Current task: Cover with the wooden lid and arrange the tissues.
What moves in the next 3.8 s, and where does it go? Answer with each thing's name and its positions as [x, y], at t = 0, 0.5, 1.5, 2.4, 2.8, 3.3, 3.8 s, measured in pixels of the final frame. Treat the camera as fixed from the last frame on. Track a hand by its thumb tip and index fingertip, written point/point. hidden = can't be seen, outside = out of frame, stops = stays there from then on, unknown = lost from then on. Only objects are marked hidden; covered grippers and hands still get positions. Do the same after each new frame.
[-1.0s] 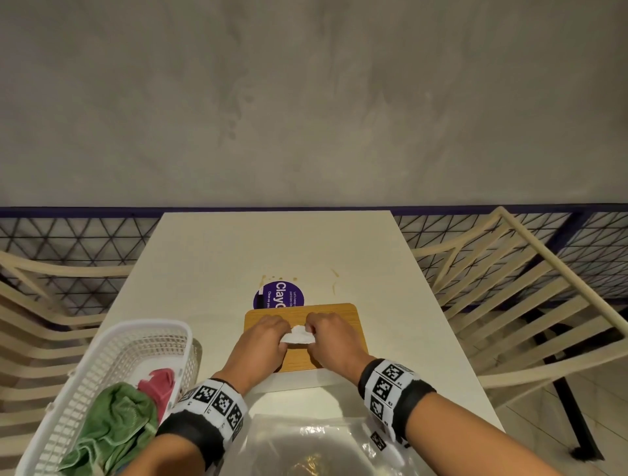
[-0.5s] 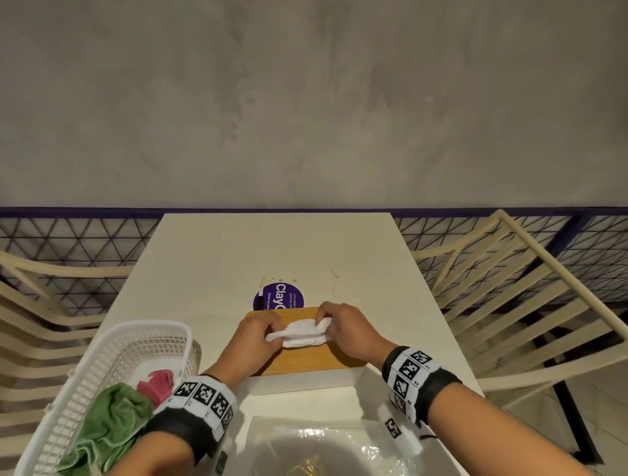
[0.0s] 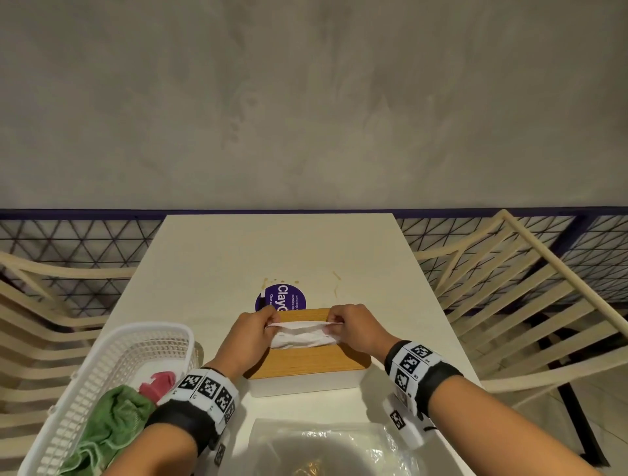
left hand: [277, 322]/[279, 325] [282, 322]/[288, 333] [282, 343]/[275, 319] [259, 310]/[260, 331] [276, 351]/[277, 321] [271, 317]/[270, 328] [257, 300]/[266, 323]
right hand: [328, 326]/[331, 330] [315, 347]/[329, 336] [328, 342]/[331, 334] [346, 314]/[347, 324] [330, 344]/[336, 333] [337, 322]/[352, 325] [347, 296]/[352, 319]

